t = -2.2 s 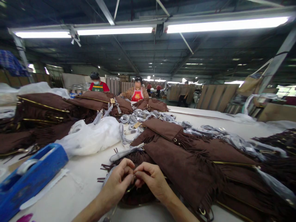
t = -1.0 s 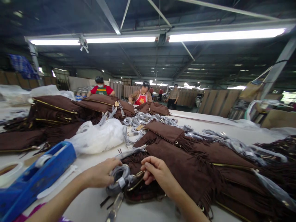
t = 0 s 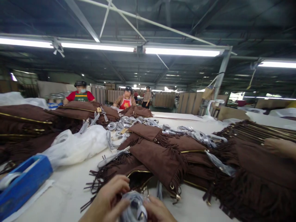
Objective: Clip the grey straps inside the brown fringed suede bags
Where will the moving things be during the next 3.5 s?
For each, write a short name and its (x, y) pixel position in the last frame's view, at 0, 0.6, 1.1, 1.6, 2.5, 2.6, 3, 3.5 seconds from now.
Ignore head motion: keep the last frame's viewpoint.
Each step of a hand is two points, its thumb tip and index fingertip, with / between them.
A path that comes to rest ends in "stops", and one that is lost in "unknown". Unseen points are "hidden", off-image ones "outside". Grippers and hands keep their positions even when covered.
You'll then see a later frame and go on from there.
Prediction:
brown fringed suede bag: (125, 171) (128, 170) (126, 169) (122, 179) (126, 179) (125, 178) (122, 177) (118, 180)
coiled grey strap: (133, 208) (133, 190) (131, 179) hidden hidden hidden hidden hidden
left hand: (127, 198)/(128, 199) (122, 170)/(126, 175) (121, 173)/(126, 178) (115, 197)/(125, 194) (157, 212)/(159, 198) (164, 207)/(162, 198) (148, 193)/(150, 185) (151, 183)/(147, 171)
right hand: (140, 202)/(136, 203) (137, 177)/(137, 183) (135, 176)/(137, 173) (141, 190)/(136, 188) (164, 184)/(157, 178) (164, 184)/(158, 181) (161, 182)/(159, 181) (156, 178)/(157, 180)

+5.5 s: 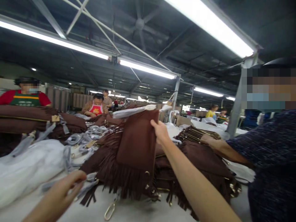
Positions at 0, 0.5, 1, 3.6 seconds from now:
brown fringed suede bag: (134, 148) (153, 134) (151, 149) (154, 150)
brown fringed suede bag: (99, 162) (129, 173) (82, 195) hidden
left hand: (90, 182)/(96, 179) (109, 169)/(115, 168) (44, 213)/(67, 199) outside
right hand: (150, 120)/(149, 121) (168, 125)/(168, 122) (163, 147)/(163, 147) unknown

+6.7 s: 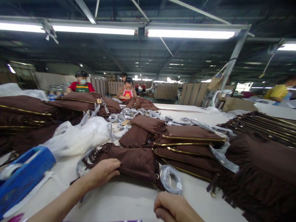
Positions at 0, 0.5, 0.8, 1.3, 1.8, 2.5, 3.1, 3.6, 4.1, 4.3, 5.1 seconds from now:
brown fringed suede bag: (127, 163) (122, 167) (121, 170) (121, 167) (121, 169) (125, 164) (124, 162) (123, 160) (120, 161) (118, 162) (123, 166)
left hand: (119, 172)/(119, 172) (106, 165)/(111, 167) (83, 180)/(97, 174) (91, 178)/(99, 177) (103, 178)/(105, 179) (112, 154)/(117, 156) (112, 154)/(117, 156) (110, 153)/(112, 157) (109, 153)/(110, 157) (107, 159)/(109, 161) (159, 201)/(162, 199)
right hand: (158, 202)/(158, 210) (153, 180)/(155, 191) (110, 211)/(112, 213) (96, 204)/(94, 203) (164, 201)/(165, 213) (128, 171)/(126, 177) (124, 175)/(122, 179) (122, 181)/(120, 187) (115, 171)/(114, 178) (117, 164)/(119, 171) (166, 184)/(161, 187)

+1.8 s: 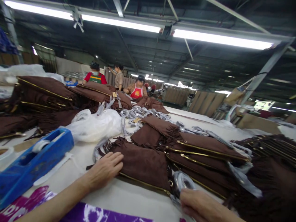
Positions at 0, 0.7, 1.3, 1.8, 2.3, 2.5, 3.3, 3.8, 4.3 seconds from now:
brown fringed suede bag: (139, 165) (141, 161) (140, 160) (141, 158) (139, 158) (139, 159) (136, 162) (136, 162) (152, 155)
left hand: (118, 169)/(120, 170) (128, 149)/(132, 151) (127, 148)/(131, 150) (125, 147)/(126, 151) (125, 147)/(124, 150) (124, 152)/(125, 155) (172, 205)/(174, 203) (166, 183)/(165, 184) (122, 151)/(123, 157)
right hand: (183, 208)/(184, 219) (142, 169)/(139, 173) (137, 171)/(134, 174) (136, 176)/(133, 182) (131, 166)/(130, 172) (136, 160)/(137, 166) (180, 190)/(174, 191) (179, 170)/(180, 177) (187, 153)/(186, 158)

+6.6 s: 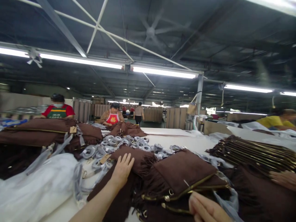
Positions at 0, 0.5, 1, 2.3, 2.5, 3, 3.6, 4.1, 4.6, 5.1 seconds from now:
brown fringed suede bag: (134, 158) (118, 138) outside outside outside outside outside outside outside outside
thin plastic tag fastener: (187, 184) hidden hidden hidden outside outside outside hidden hidden hidden
left hand: (125, 171)/(134, 160) (107, 131)/(110, 131) unknown

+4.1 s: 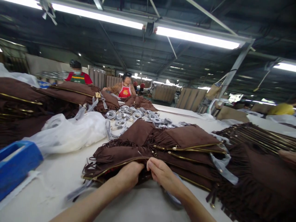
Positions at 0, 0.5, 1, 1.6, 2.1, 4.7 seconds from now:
brown fringed suede bag: (118, 163) (119, 161) (118, 161) (118, 162) (117, 161) (128, 169)
coiled grey strap: (174, 192) (174, 192) (174, 192) (174, 192) (174, 192) (110, 169)
left hand: (140, 174)/(147, 176) (144, 164)/(150, 160) (143, 161)/(149, 157) (143, 161)/(150, 157) (144, 160)/(153, 158) (119, 153)/(116, 159)
right hand: (148, 162)/(150, 171) (154, 163)/(153, 169) (156, 170)/(157, 179) (153, 169)/(151, 175) (152, 167)/(150, 172) (139, 177)/(141, 179)

